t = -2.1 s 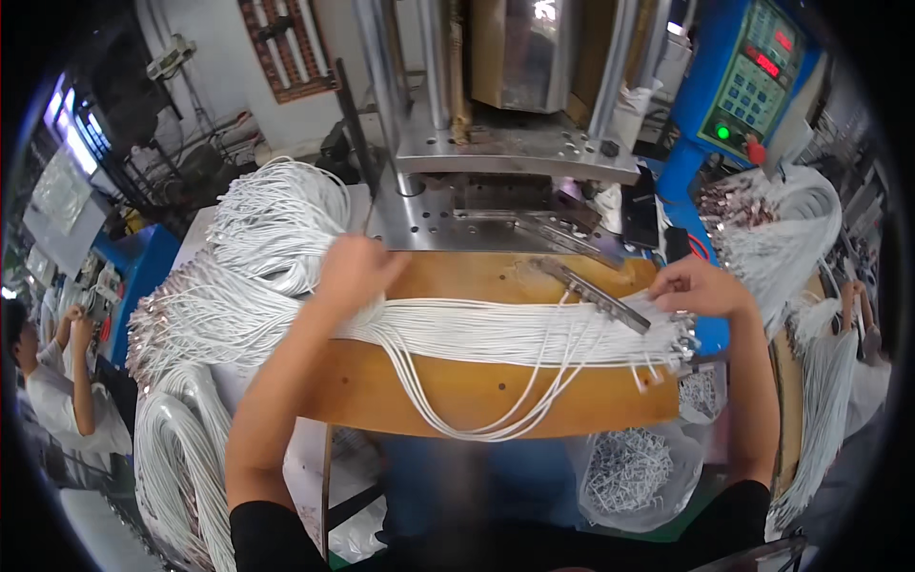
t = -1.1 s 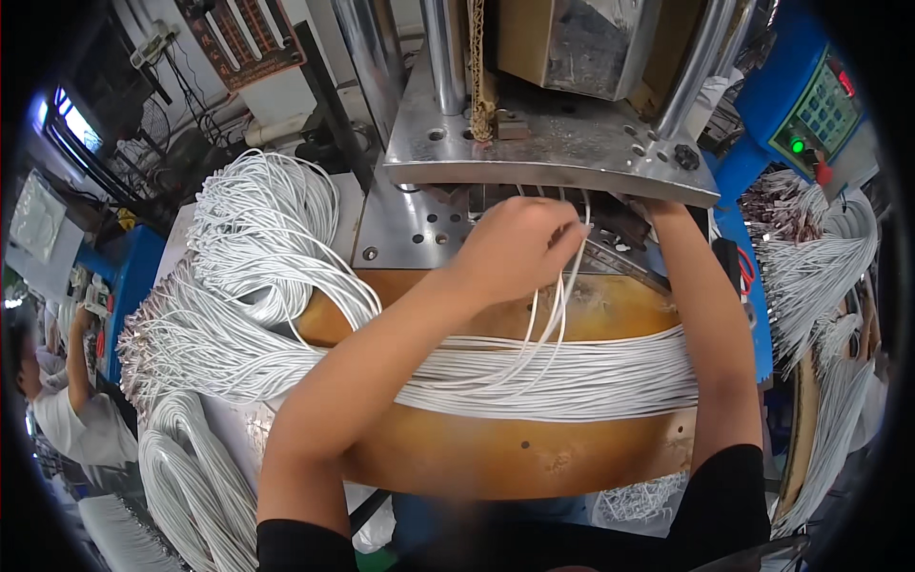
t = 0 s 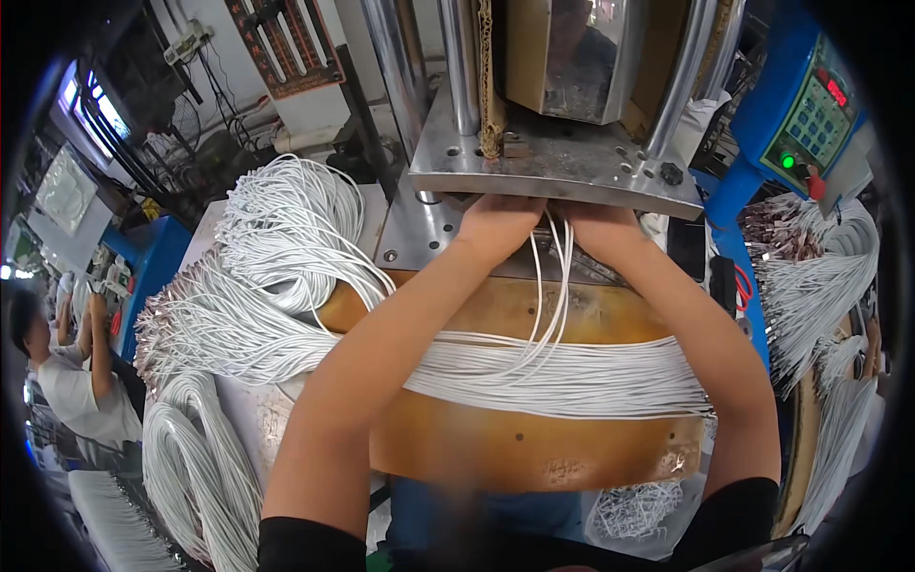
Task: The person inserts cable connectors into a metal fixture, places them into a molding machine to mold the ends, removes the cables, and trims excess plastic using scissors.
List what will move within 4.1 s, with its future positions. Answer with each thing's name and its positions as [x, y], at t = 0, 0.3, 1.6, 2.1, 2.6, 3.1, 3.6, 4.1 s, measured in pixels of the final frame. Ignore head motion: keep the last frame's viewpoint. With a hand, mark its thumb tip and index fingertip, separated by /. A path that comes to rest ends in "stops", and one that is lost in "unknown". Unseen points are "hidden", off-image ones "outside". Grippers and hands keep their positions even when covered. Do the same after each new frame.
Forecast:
right hand: [560, 209]/[555, 190] [582, 215]/[575, 192] [627, 461]/[644, 411] [603, 479]/[643, 412] [602, 397]/[624, 333] [629, 409]/[655, 345] [701, 376]/[706, 355] [673, 373]/[673, 364]

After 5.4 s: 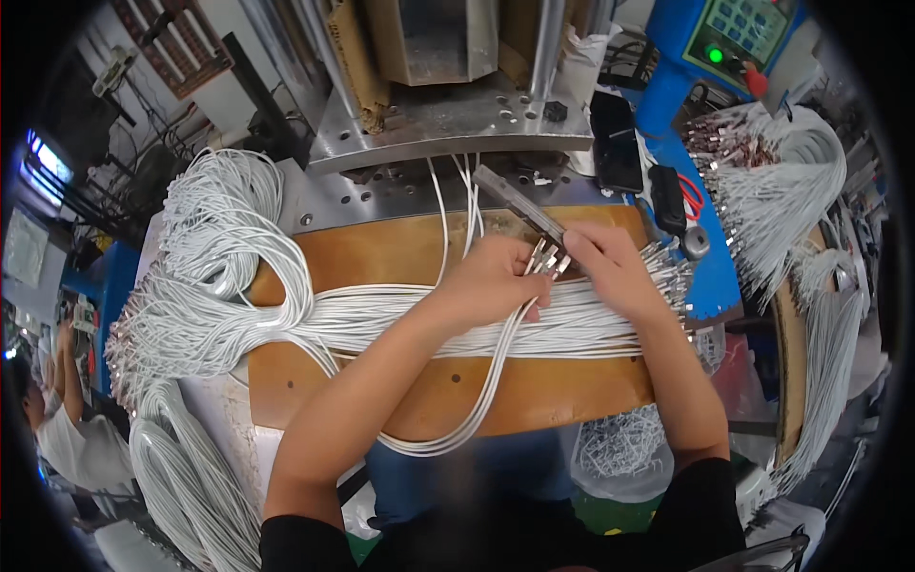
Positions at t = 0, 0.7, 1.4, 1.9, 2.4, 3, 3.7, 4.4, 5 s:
metal fixture bar: hidden hidden hidden hidden hidden hidden [515, 192] [550, 199] [550, 199]
metal fixture bar: [526, 209] [522, 218] [530, 233] [535, 237] [534, 234] [569, 265] [569, 265] [551, 252] hidden
bunch of four white cables: [460, 236] [460, 236] [460, 236] [460, 236] [460, 236] [491, 219] [485, 313] [249, 237] hidden
bunch of four white cables: [500, 357] [473, 384] [486, 401] [494, 400] [489, 416] [459, 397] [459, 397] [491, 398] [481, 227]
white plastic runner scrap: hidden hidden hidden hidden hidden hidden [507, 198] [537, 206] [537, 206]
left hand: [551, 277]/[547, 286] [547, 264]/[539, 278] [547, 269]/[535, 286] [524, 253]/[520, 283] [523, 250]/[517, 262] [493, 179]/[509, 183] [489, 345]/[493, 353] [366, 233]/[359, 229] [515, 192]/[499, 195]
right hand: [567, 236]/[556, 245] [565, 249]/[547, 233] [563, 263]/[558, 246] [562, 267]/[555, 250] [559, 264]/[557, 251] [524, 115]/[526, 100] [526, 178]/[550, 185] [605, 290]/[614, 283] [534, 109]/[532, 98]

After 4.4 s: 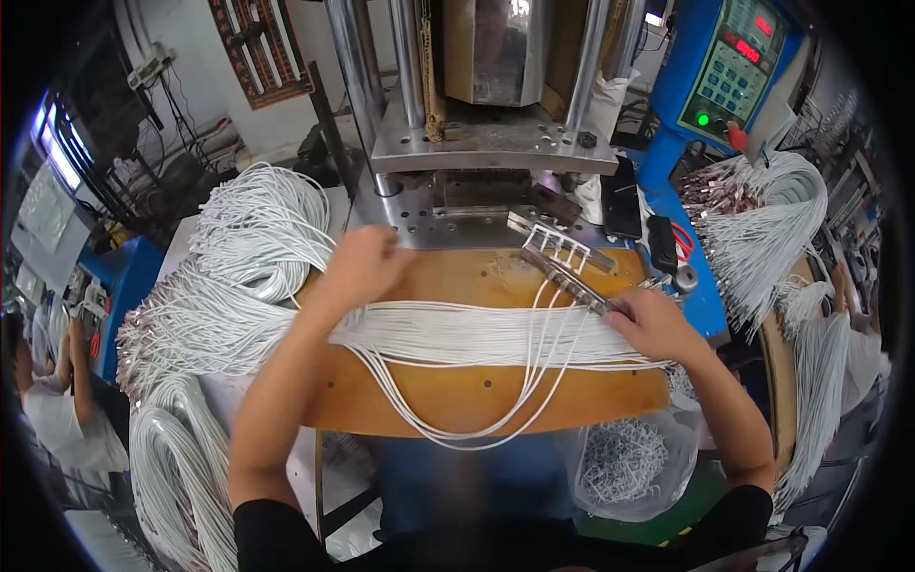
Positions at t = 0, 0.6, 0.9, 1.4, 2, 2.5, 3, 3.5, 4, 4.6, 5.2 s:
bunch of four white cables: [536, 379] [517, 259] [515, 262] [507, 265] [508, 273] stops
bunch of four white cables: hidden hidden hidden hidden hidden hidden hidden hidden hidden [509, 328] [550, 373]
left hand: [421, 257]/[410, 255] [545, 235]/[531, 237] [529, 221]/[524, 212] [503, 198]/[493, 171] [408, 441]/[421, 391] [389, 429]/[400, 375] [388, 432]/[401, 372] [575, 361]/[553, 301] [474, 349]/[467, 327] [464, 334]/[462, 324] [587, 322]/[583, 340]
right hand: [612, 318]/[619, 314] [556, 168]/[554, 158] [565, 170]/[558, 161] [513, 196]/[503, 181] [594, 417]/[581, 372] [596, 412]/[583, 367] [597, 413]/[584, 366] [585, 245]/[587, 240] [543, 342]/[543, 324] [568, 346]/[565, 323] [602, 307]/[589, 272]

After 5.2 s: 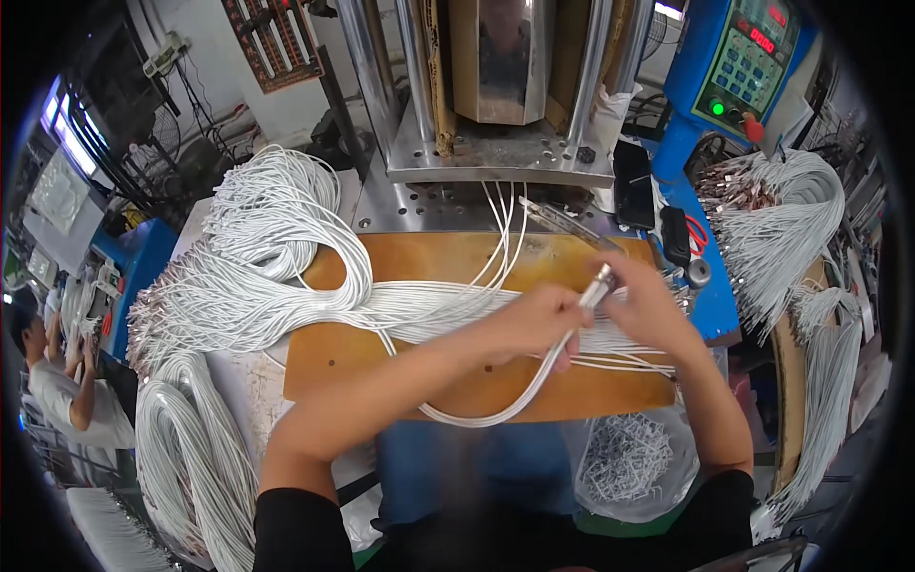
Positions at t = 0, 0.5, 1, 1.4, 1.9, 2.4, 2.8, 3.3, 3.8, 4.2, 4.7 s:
metal fixture bar: [572, 227] [567, 230] [547, 234] [547, 237] [554, 244] [558, 244] [555, 255] [568, 268] [576, 269] stops
bunch of four white cables: [503, 255] [503, 255] [503, 255] [503, 255] [503, 255] [503, 255] [503, 255] [504, 250] [521, 239] [515, 230] [218, 149]
bunch of four white cables: [550, 360] [533, 347] [534, 348] [532, 354] [536, 358] [540, 356] [533, 361] [540, 368] [543, 359] stops
left hand: [590, 309]/[587, 328] [566, 279]/[567, 282] [570, 292]/[563, 297] [573, 287]/[561, 299] [562, 287]/[548, 293] [561, 277]/[553, 291] [541, 269]/[542, 279] [490, 220]/[488, 204] [521, 192]/[536, 203] [520, 182]/[536, 199] [198, 162]/[215, 202]
right hand: [607, 294]/[594, 257] [593, 258]/[586, 260] [582, 252]/[563, 261] [582, 259]/[566, 247] [580, 274]/[573, 260] [582, 275]/[578, 260] [580, 288]/[576, 271] [588, 277]/[592, 282] [554, 160]/[555, 142] [560, 166]/[565, 156] [576, 225]/[593, 226]

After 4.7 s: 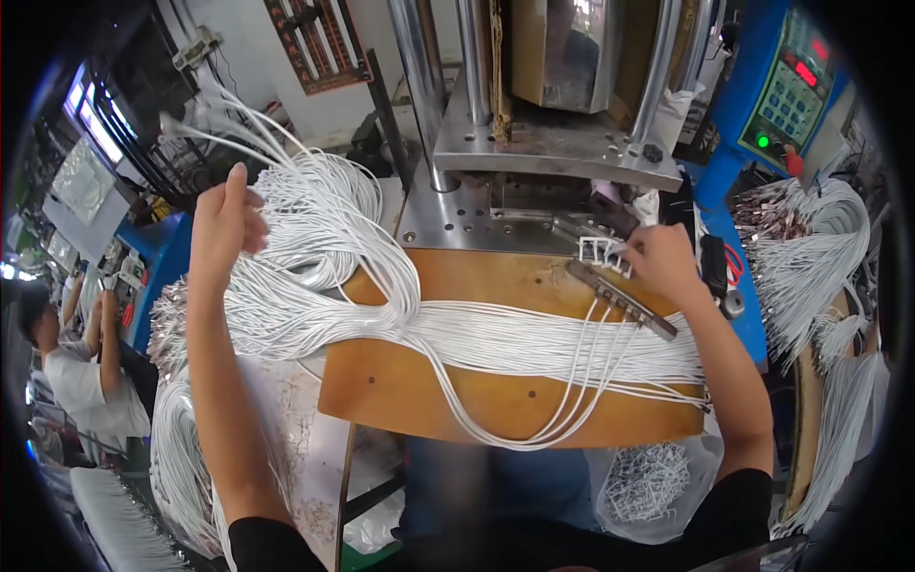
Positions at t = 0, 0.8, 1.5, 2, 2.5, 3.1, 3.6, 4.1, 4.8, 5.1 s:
metal fixture bar: [622, 299] [582, 213] hidden hidden hidden hidden hidden hidden hidden hidden
metal fixture bar: [593, 240] [619, 255] stops
bunch of four white cables: [583, 386] [594, 310] [560, 269] stops
bunch of four white cables: hidden hidden hidden hidden hidden hidden hidden hidden [591, 321] [598, 298]
left hand: [243, 162]/[260, 205] [606, 320]/[597, 305] [557, 208]/[553, 168] [533, 199]/[543, 181] [525, 200]/[529, 171] [424, 421]/[442, 383] [422, 425]/[443, 386] [574, 434]/[590, 395] [534, 323]/[523, 315] [529, 306]/[520, 306]
right hand: [621, 252]/[637, 254] [630, 218]/[631, 219] [595, 187]/[592, 174] [562, 201]/[557, 182] [582, 197]/[575, 177] [643, 437]/[640, 395] [644, 433]/[636, 392] [618, 321]/[627, 269] [641, 325]/[649, 309] [661, 319]/[668, 308]

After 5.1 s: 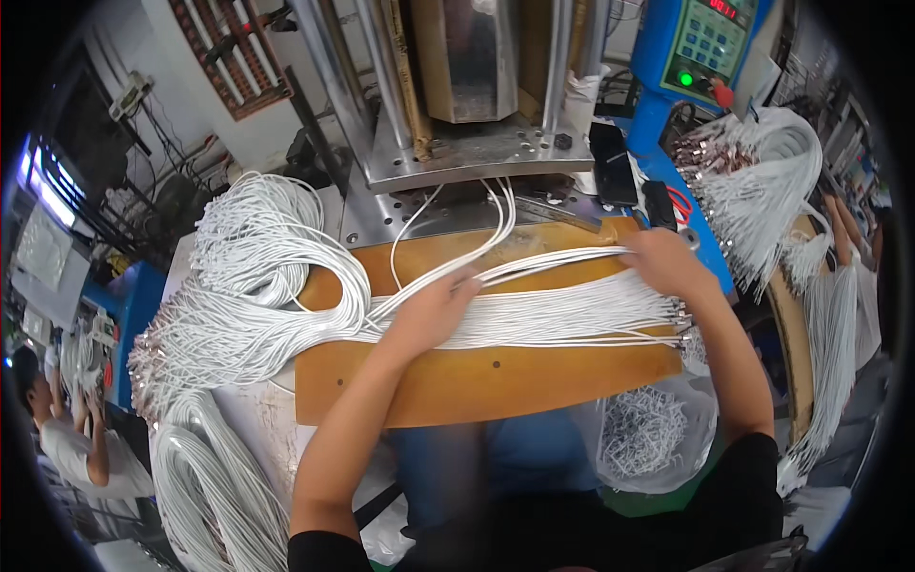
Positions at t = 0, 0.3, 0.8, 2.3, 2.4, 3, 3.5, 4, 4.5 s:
metal fixture bar: [555, 214] [555, 214] [555, 214] [536, 226] [532, 230] [544, 236] [548, 239] [581, 240] [574, 249]
bunch of four white cables: [543, 260] [523, 281] [558, 353] [543, 351] [542, 351] [544, 353] [545, 347] [560, 333] [560, 336]
left hand: [474, 281]/[468, 283] [461, 271]/[470, 279] [592, 314]/[592, 331] [562, 260]/[561, 275] [561, 259]/[560, 275] [546, 254]/[546, 272] [537, 250]/[538, 269] [471, 230]/[447, 209] [494, 240]/[471, 222]
right hand: [614, 268]/[619, 256] [583, 288]/[582, 273] [606, 245]/[597, 213] [576, 241]/[565, 254] [572, 242]/[560, 254] [571, 264]/[568, 256] [573, 268]/[569, 257] [591, 250]/[591, 243] [579, 226]/[580, 214]

